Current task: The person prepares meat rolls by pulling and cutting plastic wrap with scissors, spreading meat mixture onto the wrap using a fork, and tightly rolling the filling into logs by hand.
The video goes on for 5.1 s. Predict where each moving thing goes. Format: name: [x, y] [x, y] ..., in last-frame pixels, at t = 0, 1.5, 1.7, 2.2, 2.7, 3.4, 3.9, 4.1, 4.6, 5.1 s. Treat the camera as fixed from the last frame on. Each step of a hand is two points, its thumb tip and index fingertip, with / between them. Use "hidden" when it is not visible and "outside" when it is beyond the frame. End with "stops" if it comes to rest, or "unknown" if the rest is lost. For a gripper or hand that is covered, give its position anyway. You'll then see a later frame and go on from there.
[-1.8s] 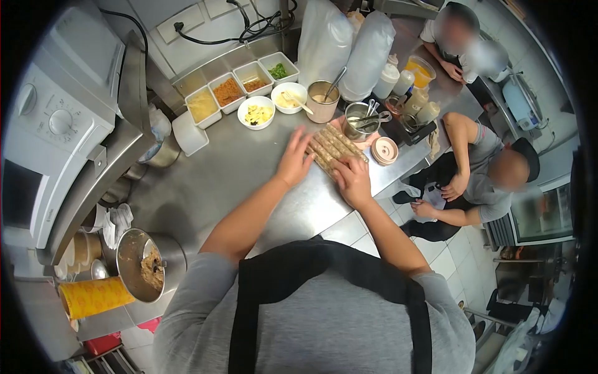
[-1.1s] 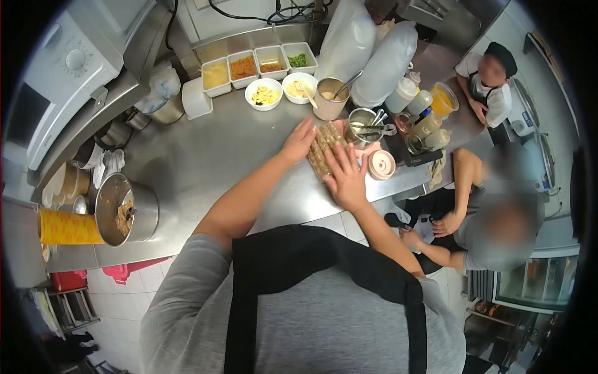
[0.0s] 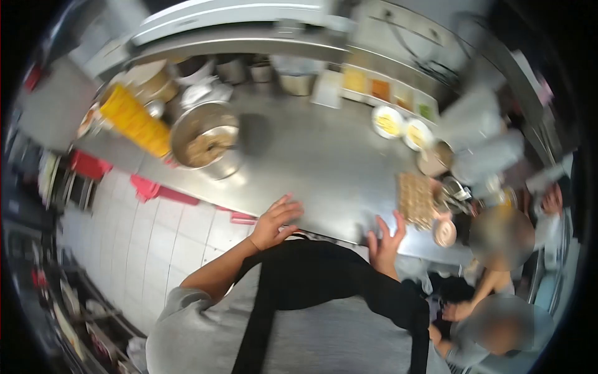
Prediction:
yellow plastic wrap roll: [136, 122] [183, 192] [289, 211] [314, 211] [309, 222] [316, 227] [312, 219] [311, 218] [310, 218] [310, 226]
left hand: [294, 228]/[300, 209] [92, 219]/[88, 206] [223, 203]/[223, 195] [247, 206]/[250, 199] [329, 211]/[327, 197] [265, 203]/[267, 199] [252, 188]/[254, 186] [256, 181]/[257, 181] [254, 188]/[254, 189] [251, 206]/[253, 207]
right hand: [371, 233]/[379, 219] [303, 219]/[279, 212] [366, 231]/[356, 221] [370, 214]/[381, 197] [372, 201]/[373, 202] [374, 214]/[379, 215] [375, 212]/[379, 212] [374, 210]/[379, 211] [373, 217]/[379, 218] [370, 231]/[373, 232]

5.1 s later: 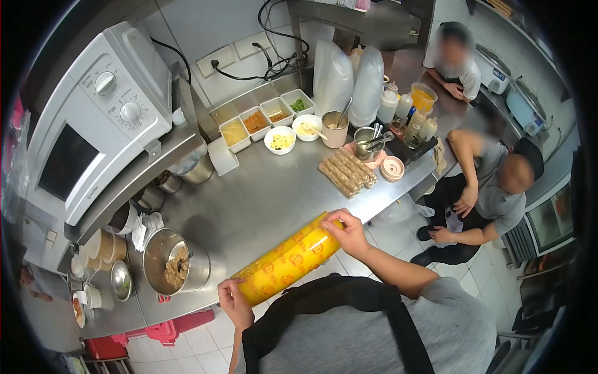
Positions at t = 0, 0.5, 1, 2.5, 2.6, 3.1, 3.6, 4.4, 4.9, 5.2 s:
yellow plastic wrap roll: [287, 262] [297, 271] [293, 265] [297, 271] [297, 271] [297, 271] [297, 271] [294, 279] [294, 284] [283, 298]
left hand: [233, 284]/[236, 283] [231, 278]/[235, 278] [222, 265]/[225, 266] [212, 205]/[205, 203] [211, 205]/[204, 203] [262, 207]/[258, 190] [259, 207]/[249, 187] [256, 298]/[254, 292] [265, 305]/[264, 297] [268, 307]/[266, 298]
right hand: [324, 227]/[328, 226] [324, 224]/[329, 226] [320, 215]/[324, 211] [276, 166]/[276, 163] [278, 165]/[280, 164] [281, 163]/[284, 161] [263, 194]/[261, 178] [346, 251]/[338, 249] [349, 268]/[359, 257] [176, 327]/[181, 323]

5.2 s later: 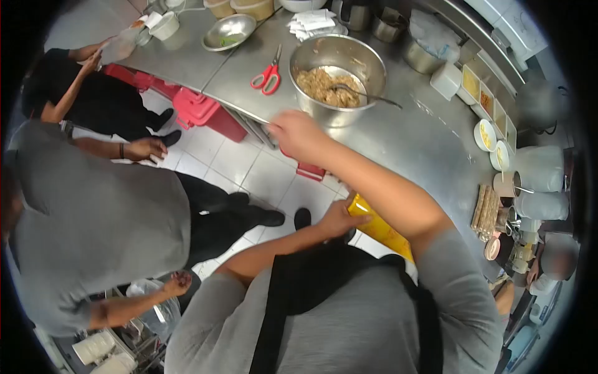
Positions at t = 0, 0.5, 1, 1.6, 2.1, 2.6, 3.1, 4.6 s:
yellow plastic wrap roll: [383, 227] [402, 230] [402, 228] [391, 234] [389, 235] [391, 236] [392, 239] [256, 22]
red-handled scissors: [269, 75] [295, 105] [395, 187] [462, 265] [453, 256] [445, 249] [412, 223] [421, 92]
left hand: [368, 219]/[370, 208] [357, 221]/[357, 208] [359, 215]/[359, 203] [357, 220]/[355, 210] [354, 217]/[353, 207] [356, 217]/[355, 206] [361, 221]/[361, 211] outside
right hand: [269, 131]/[276, 133] [286, 123]/[288, 115] [326, 168]/[328, 159] [464, 281]/[464, 267] [453, 268]/[451, 257] [444, 261]/[443, 248] [411, 233]/[411, 223] [417, 116]/[421, 98]

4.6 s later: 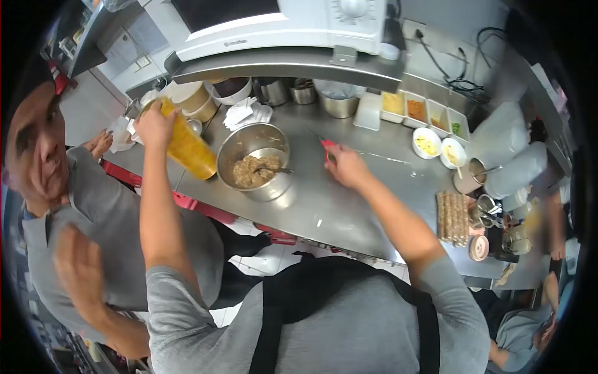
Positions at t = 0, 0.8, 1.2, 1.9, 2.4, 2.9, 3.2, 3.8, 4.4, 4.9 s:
yellow plastic wrap roll: [182, 142] [195, 123] [191, 129] stops
red-handled scissors: [325, 143] [310, 125] stops
steel pot of meat mixture: [255, 161] [255, 161] [254, 166] [259, 165] [261, 160] [269, 158] [268, 164] [276, 165] [265, 166] [268, 171]
metal fork: [272, 170] [272, 170] [269, 164] [265, 152] [268, 148] [267, 139] [269, 169] [268, 175] [269, 176] [267, 192]
left hand: [176, 110]/[159, 102] [194, 119]/[181, 112] [210, 166]/[215, 163] [262, 205]/[257, 206] [263, 183]/[252, 191] [271, 187]/[254, 192] [275, 193]/[250, 193] [282, 201]/[255, 192] [273, 194]/[246, 196] [278, 208]/[253, 199]
right hand: [328, 166]/[328, 148] [367, 248]/[367, 241] [397, 272]/[396, 267] [268, 137]/[266, 139] [273, 131]/[276, 129] [272, 128]/[276, 128] [279, 165]/[283, 163] [282, 164]/[286, 162] [283, 170]/[288, 168] [285, 193]/[289, 191]

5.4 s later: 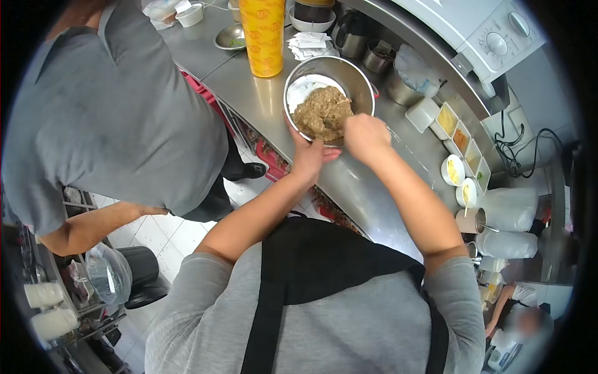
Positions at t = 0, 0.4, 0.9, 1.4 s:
steel pot of meat mixture: [329, 101] [328, 102] [317, 87] [326, 94]
metal fork: [338, 132] [323, 134] [431, 159] [404, 207]
left hand: [321, 140]/[296, 119] [319, 140]/[298, 120] [304, 105]/[297, 105] [345, 168]/[352, 153]
right hand: [349, 138]/[350, 140] [333, 134]/[334, 135] [441, 185]/[440, 171] [405, 236]/[406, 224]

